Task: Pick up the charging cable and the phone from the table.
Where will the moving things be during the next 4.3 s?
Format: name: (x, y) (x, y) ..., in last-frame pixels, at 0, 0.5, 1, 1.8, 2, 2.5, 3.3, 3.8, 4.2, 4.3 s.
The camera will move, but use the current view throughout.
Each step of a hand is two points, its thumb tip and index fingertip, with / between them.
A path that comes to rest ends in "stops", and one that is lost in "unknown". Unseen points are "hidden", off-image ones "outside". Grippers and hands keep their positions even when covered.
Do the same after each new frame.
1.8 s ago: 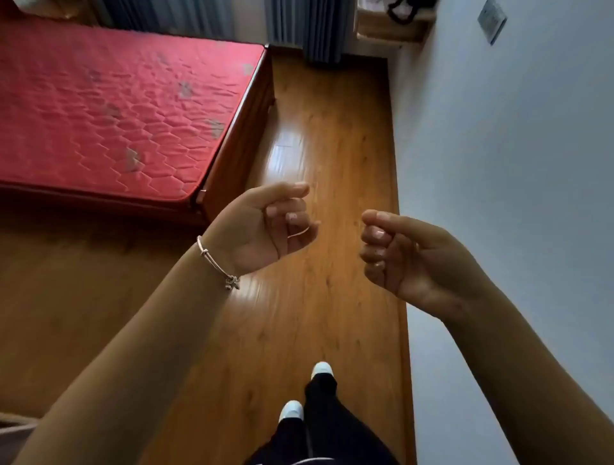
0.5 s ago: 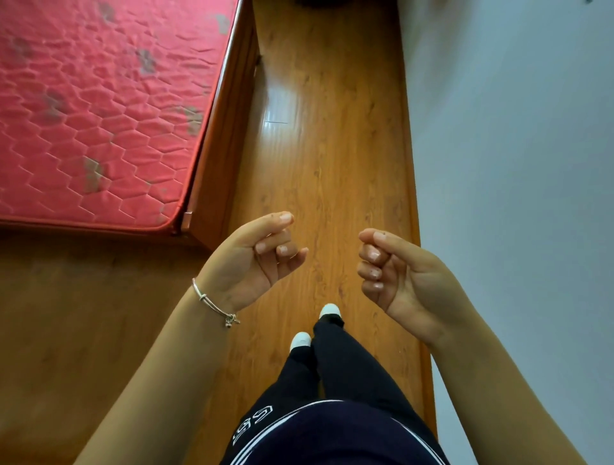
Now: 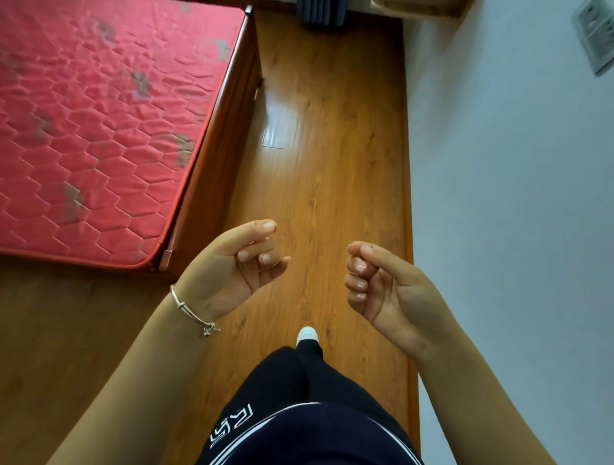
left hand: (272, 225)/(264, 232) (270, 139)/(265, 139) (273, 66)/(270, 66) (313, 3)/(310, 3) outside outside outside outside outside outside
right hand: (361, 249)/(348, 252) (341, 144)/(329, 144) (335, 63)/(326, 60) outside outside outside outside outside outside outside

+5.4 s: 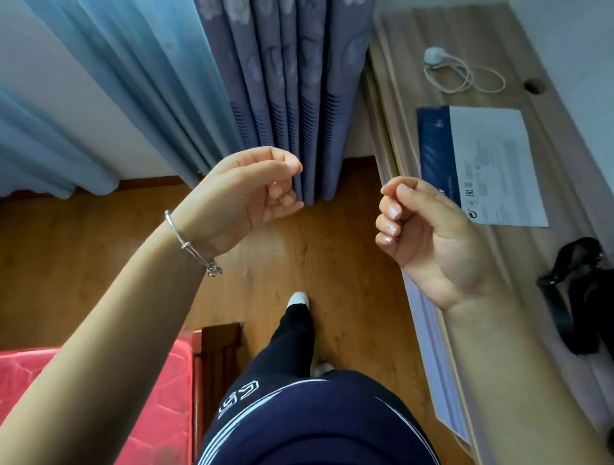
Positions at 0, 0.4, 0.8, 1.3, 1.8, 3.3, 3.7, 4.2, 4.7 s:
white charging cable with plug: (459, 73) (459, 73) (459, 73) (459, 73) (459, 73) (460, 90) (455, 72) (502, 90) (509, 199)
left hand: (298, 169)/(300, 172) (339, 81)/(342, 79) (424, 22)/(423, 27) (483, 21)/(487, 20) (488, 30)/(494, 23) (451, 85)/(455, 80) (456, 76)/(454, 77) (507, 101)/(515, 91) (522, 216)/(528, 210)
right hand: (393, 191)/(383, 191) (410, 102)/(403, 91) (491, 51)/(485, 42) (543, 40)/(542, 30) (529, 51)/(532, 32) (518, 90)/(519, 72) (512, 107)/(513, 92) (527, 162)/(528, 149) (528, 294)/(533, 282)

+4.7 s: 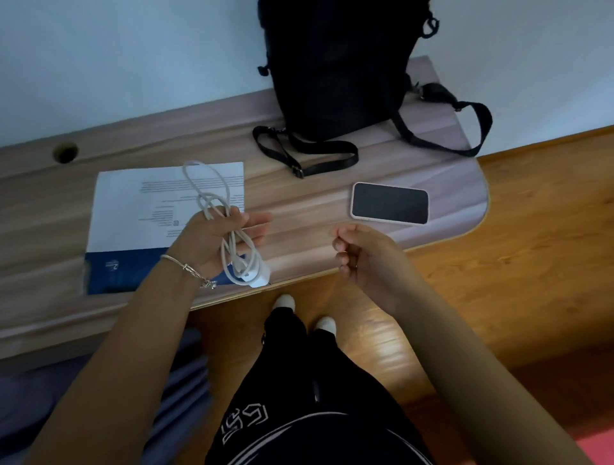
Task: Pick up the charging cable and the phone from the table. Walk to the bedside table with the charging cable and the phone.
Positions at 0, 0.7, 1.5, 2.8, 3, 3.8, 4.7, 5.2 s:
white charging cable with plug: (228, 228) (309, 164) (321, 170) (310, 177) (314, 171) (560, 216) outside outside
smartphone in white case: (390, 203) (390, 203) (384, 205) (377, 217) (389, 214) (593, 309) outside outside
left hand: (247, 217)/(244, 221) (326, 180)/(336, 159) (334, 180)/(342, 162) (323, 186)/(335, 166) (328, 177)/(344, 161) (572, 232)/(596, 231) outside outside
right hand: (337, 232)/(328, 234) (395, 179)/(387, 177) (392, 216)/(397, 177) (385, 211)/(381, 211) (391, 206)/(386, 209) outside/(598, 297) outside outside

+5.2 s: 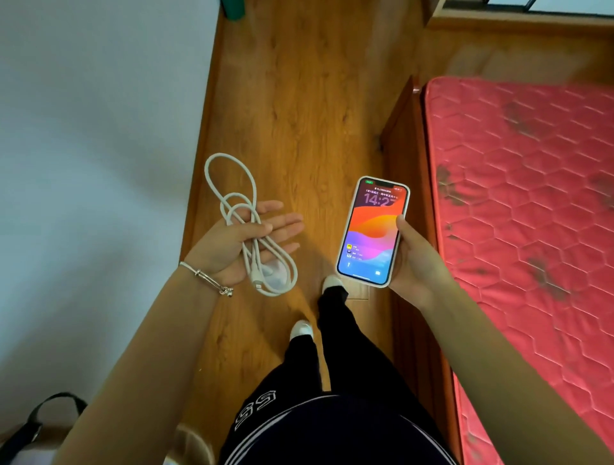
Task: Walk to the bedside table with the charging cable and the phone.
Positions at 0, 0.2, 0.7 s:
white charging cable with plug: (251, 230) (262, 191) (290, 105)
smartphone in white case: (372, 231) (375, 195) (391, 111)
left hand: (276, 230)/(288, 209) (284, 186)/(295, 170) (305, 103)/(316, 83)
right hand: (393, 217)/(363, 220) (394, 180)/(370, 185) (411, 96)/(388, 104)

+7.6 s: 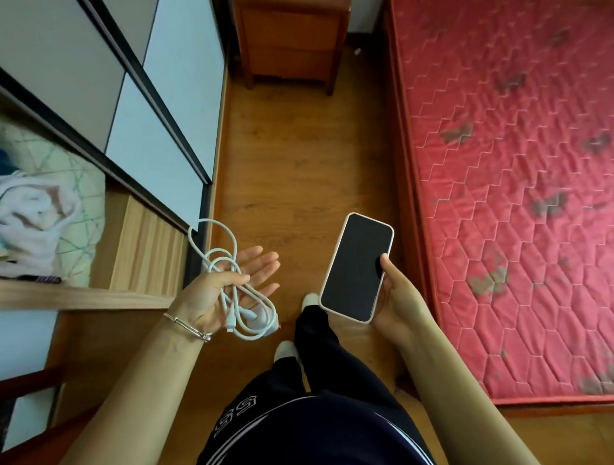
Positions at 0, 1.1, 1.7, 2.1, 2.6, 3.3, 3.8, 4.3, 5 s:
white charging cable with plug: (233, 284) (210, 110) (259, 55) (260, 26) outside outside outside outside outside
smartphone in white case: (357, 268) (318, 118) (350, 60) (352, 40) outside outside outside outside outside
left hand: (253, 280)/(268, 251) (226, 105)/(239, 91) (273, 51)/(283, 43) (273, 23)/(282, 16) outside outside outside outside outside
right hand: (379, 255)/(354, 258) (335, 106)/(315, 113) (366, 50)/(346, 57) (367, 30)/(348, 35) outside outside outside outside outside

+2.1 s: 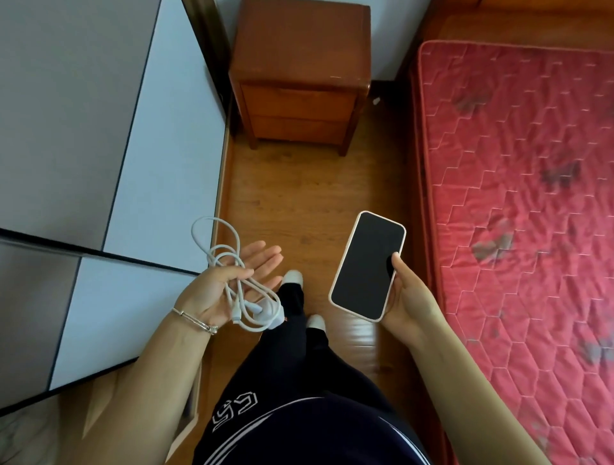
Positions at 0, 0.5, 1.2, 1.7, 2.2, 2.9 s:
white charging cable with plug: (237, 278) (221, 177) (238, 110) (259, 68) (241, 3) outside
smartphone in white case: (367, 266) (335, 173) (337, 107) (348, 66) (340, 14) outside
left hand: (256, 274)/(271, 246) (238, 172)/(254, 154) (253, 105)/(265, 94) (273, 62)/(281, 50) outside outside
right hand: (390, 255)/(362, 256) (354, 162)/(331, 166) (354, 92)/(334, 105) (364, 51)/(344, 64) (355, 2)/(336, 9) outside

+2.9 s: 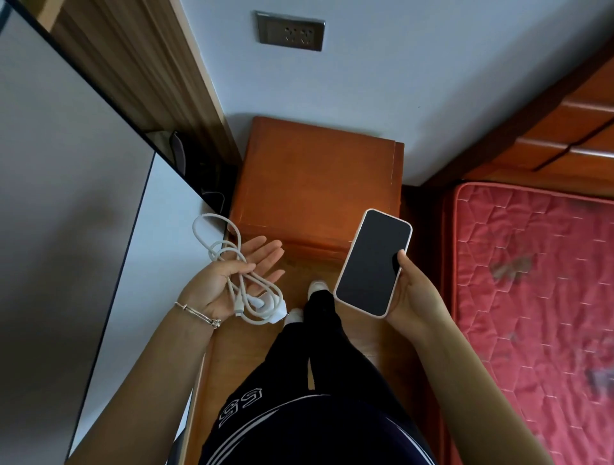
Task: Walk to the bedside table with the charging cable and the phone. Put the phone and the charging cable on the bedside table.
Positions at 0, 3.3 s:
white charging cable with plug: (238, 272) (302, 187)
smartphone in white case: (373, 263) (343, 193)
left hand: (257, 267)/(271, 240) (311, 185)/(313, 184)
right hand: (396, 254)/(370, 253) (348, 187)/(343, 192)

